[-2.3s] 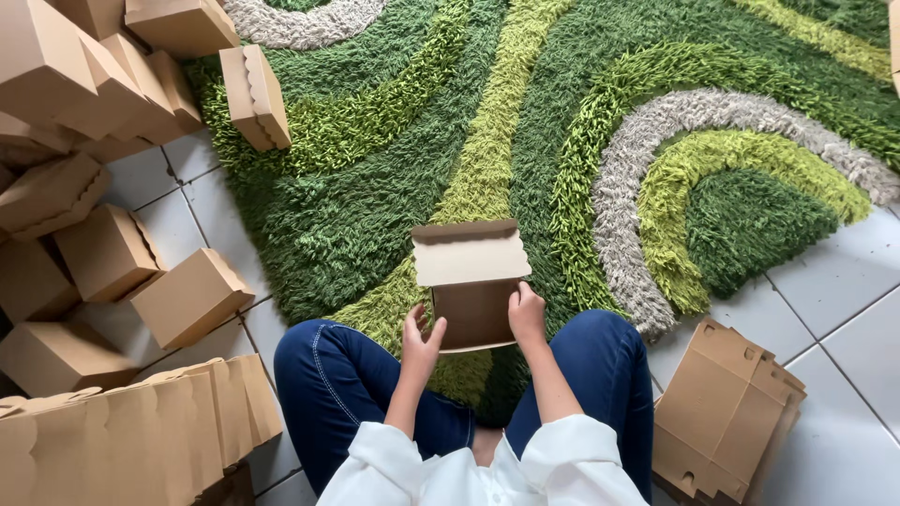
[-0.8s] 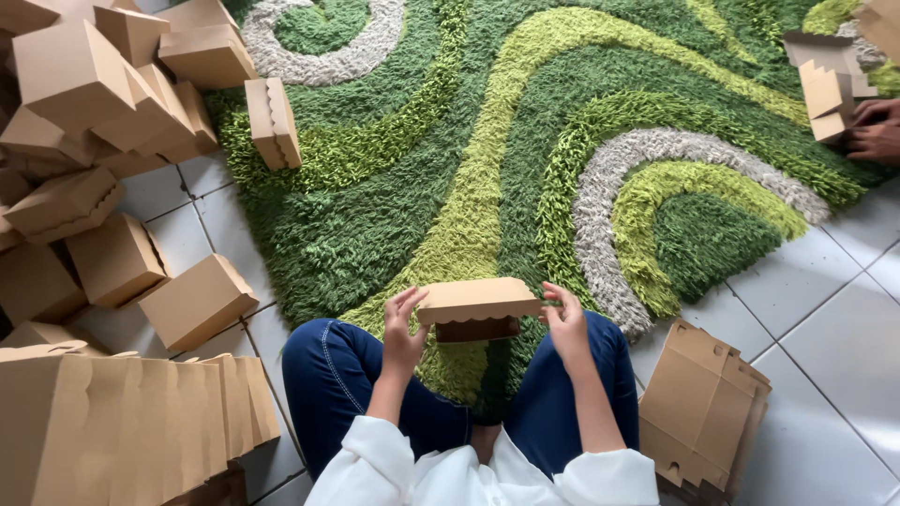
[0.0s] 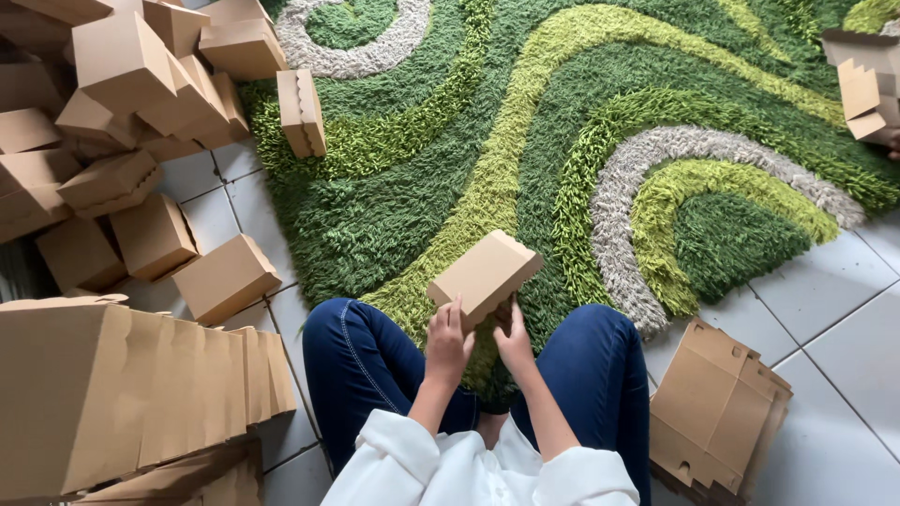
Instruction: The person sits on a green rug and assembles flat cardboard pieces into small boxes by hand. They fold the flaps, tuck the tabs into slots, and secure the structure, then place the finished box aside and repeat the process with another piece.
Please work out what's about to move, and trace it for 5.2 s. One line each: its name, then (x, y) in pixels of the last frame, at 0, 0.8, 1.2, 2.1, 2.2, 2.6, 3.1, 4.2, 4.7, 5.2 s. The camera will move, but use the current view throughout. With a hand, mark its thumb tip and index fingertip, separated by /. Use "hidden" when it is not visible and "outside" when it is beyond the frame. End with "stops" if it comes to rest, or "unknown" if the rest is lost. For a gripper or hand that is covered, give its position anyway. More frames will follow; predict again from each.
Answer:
small brown cardboard box with scalloped lid: (485, 278) (502, 268) (505, 264) (512, 256) (511, 255) (513, 251) (516, 251) (511, 253) (509, 255) (507, 261)
left hand: (471, 334)/(460, 297) (470, 316)/(466, 298) (475, 308)/(487, 300) (487, 300)/(487, 296) (490, 298)/(489, 295) (494, 295)/(492, 293) (496, 294)/(494, 292) (494, 298)/(489, 297) (494, 302)/(490, 299) (492, 309)/(492, 306)
right hand: (497, 328)/(513, 290) (495, 311)/(497, 299) (500, 314)/(505, 295) (508, 305)/(510, 296) (509, 304)/(510, 295) (503, 302)/(508, 293) (504, 304)/(510, 296) (504, 299)/(505, 296) (503, 302)/(504, 297) (504, 310)/(500, 299)

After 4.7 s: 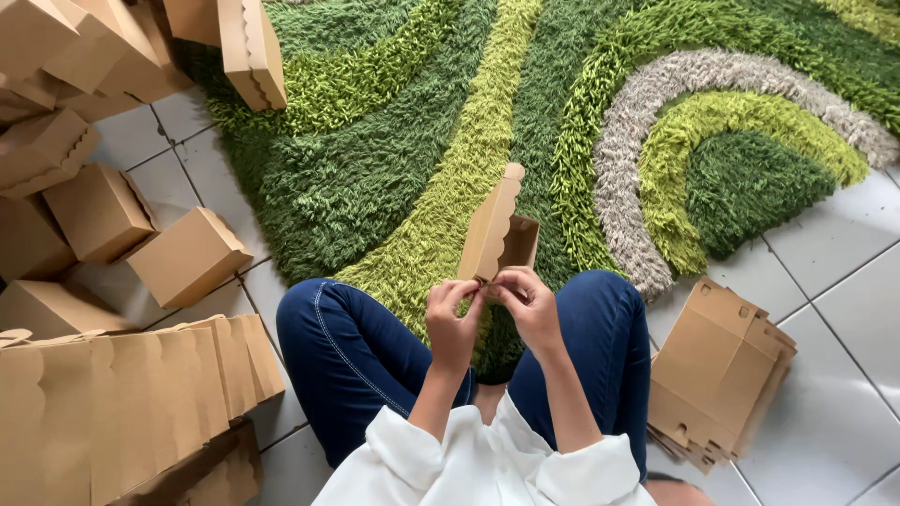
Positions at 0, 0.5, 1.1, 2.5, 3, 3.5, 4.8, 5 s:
small brown cardboard box with scalloped lid: (499, 233) (497, 240) (497, 235) (499, 234) (497, 236) (482, 247) (466, 261) (467, 257)
left hand: (483, 289)/(478, 286) (481, 298)/(480, 295) (474, 292)/(474, 287) (476, 286)/(475, 283) (465, 287)/(457, 281) (422, 249)/(420, 246) (483, 287)/(476, 286) (485, 282)/(479, 279)
right hand: (493, 287)/(494, 281) (494, 293)/(490, 282) (484, 285)/(486, 278) (486, 282)/(487, 276) (484, 303)/(465, 278) (550, 267)/(549, 242) (507, 274)/(505, 270) (508, 275)/(506, 273)

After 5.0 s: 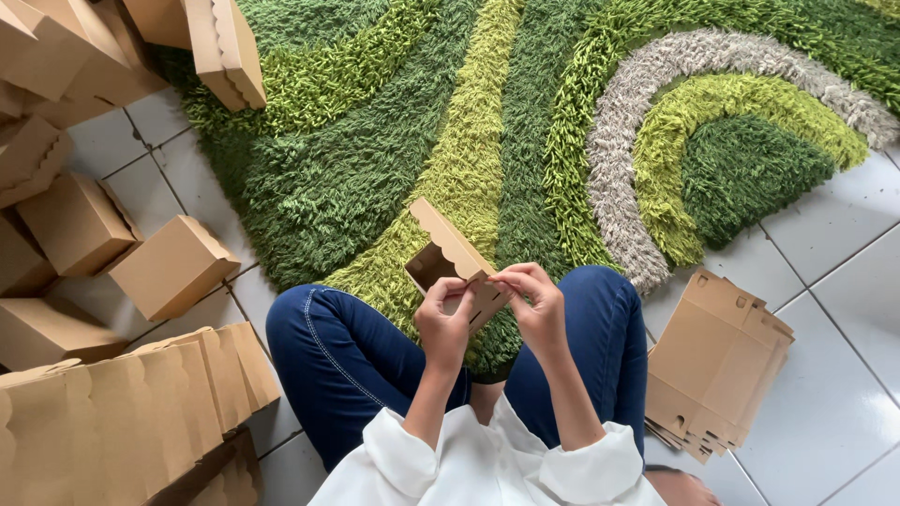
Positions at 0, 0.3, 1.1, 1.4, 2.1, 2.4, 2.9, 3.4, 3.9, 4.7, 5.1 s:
left hand: (475, 287)/(469, 285) (476, 289)/(470, 285) (477, 287)/(473, 287) (474, 293)/(473, 291) (475, 291)/(472, 291) (479, 286)/(473, 285) (490, 292)/(483, 284) (490, 286)/(485, 281) (497, 287)/(491, 284) (491, 293)/(489, 289) (491, 282)/(489, 280)

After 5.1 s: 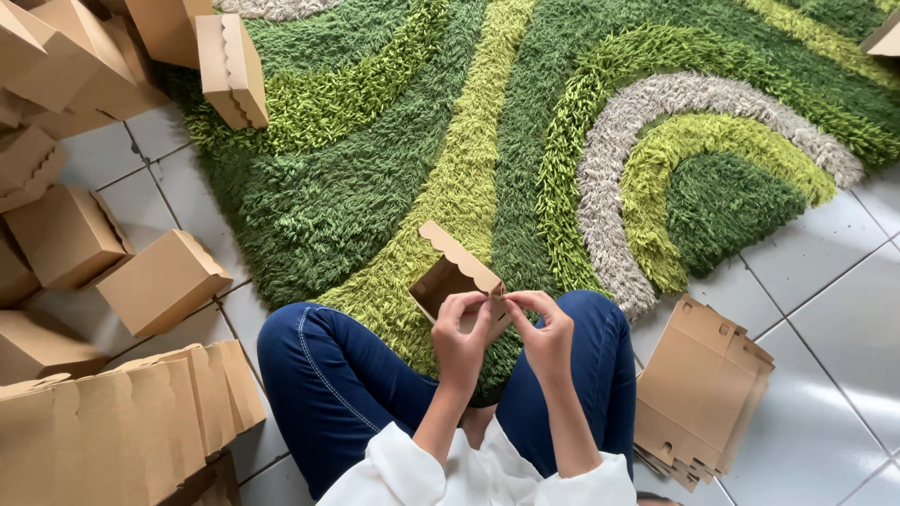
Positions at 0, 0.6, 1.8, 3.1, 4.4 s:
small brown cardboard box with scalloped lid: (457, 278) (458, 275) (481, 286) (476, 278) (463, 276)
left hand: (488, 302)/(486, 300) (498, 297)/(497, 291) (462, 314)/(499, 298) (420, 259)/(437, 243) (438, 289)/(419, 296)
right hand: (507, 302)/(505, 299) (507, 295)/(506, 290) (520, 296)/(523, 292) (518, 268)/(511, 247) (487, 310)/(497, 292)

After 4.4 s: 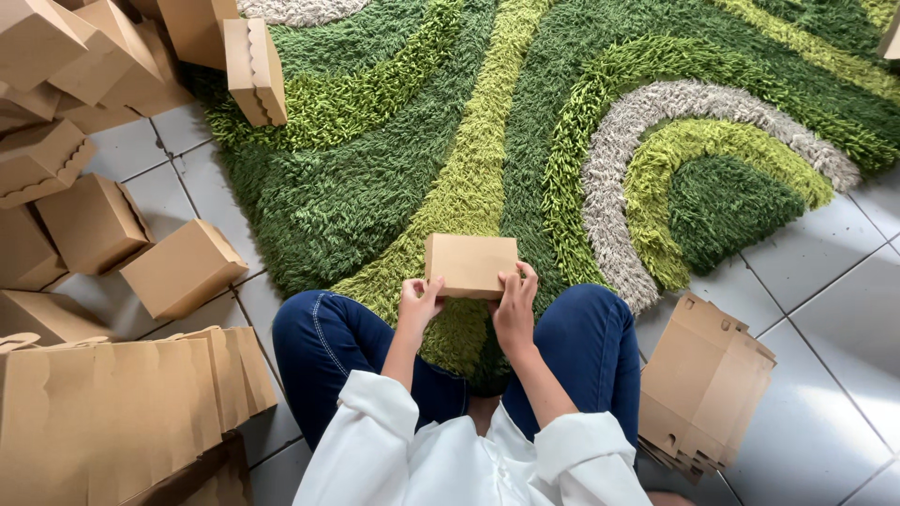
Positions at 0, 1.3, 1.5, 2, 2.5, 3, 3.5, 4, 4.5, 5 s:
small brown cardboard box with scalloped lid: (471, 264) (461, 261) (461, 261) (462, 259) (444, 250) (324, 447) outside outside outside hidden
left hand: (447, 276)/(428, 285) (421, 275)/(415, 276) (421, 275)/(414, 273) (427, 279)/(418, 266) (428, 289)/(405, 274) (275, 474)/(292, 455) (323, 457)/(327, 446) (318, 453)/(326, 441) (308, 459)/(316, 445) (554, 400)/(545, 411)
right hand: (493, 299)/(504, 280) (482, 298)/(489, 277) (481, 298)/(487, 276) (490, 296)/(496, 261) (479, 269)/(493, 244) (379, 432)/(361, 374) outside outside outside (682, 386)/(694, 367)

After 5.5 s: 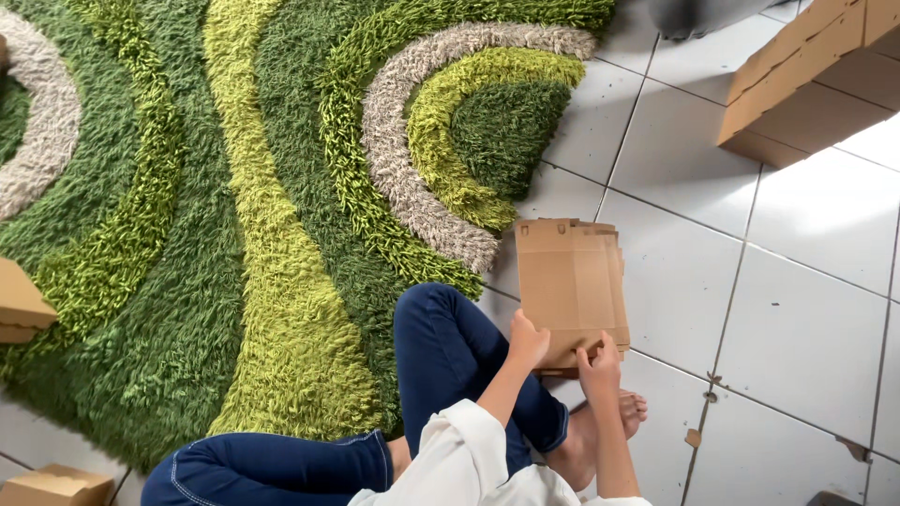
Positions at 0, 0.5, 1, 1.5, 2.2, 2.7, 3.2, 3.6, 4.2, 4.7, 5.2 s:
flat die-cut cardboard box blank: (570, 291) (565, 283) (304, 242) (283, 299) (280, 288) (277, 287) (281, 289) (232, 300) (200, 334) outside (287, 304)
left hand: (542, 331)/(524, 310) (531, 313)/(534, 310) (285, 323)/(256, 311) (243, 375)/(241, 368) (260, 362)/(253, 353) (260, 362)/(254, 354) (264, 362)/(254, 352) (279, 358)/(218, 342) (189, 390)/(207, 383) (95, 376)/(75, 351) (272, 366)/(271, 354)
right hand: (580, 350)/(604, 333) (606, 340)/(622, 337) (365, 286)/(369, 274) (320, 336)/(310, 322) (312, 322)/(306, 272) (309, 314)/(310, 266) (315, 311)/(347, 287) (277, 337)/(293, 306) (291, 315)/(282, 290) (342, 277)/(351, 260) (368, 263)/(369, 247)

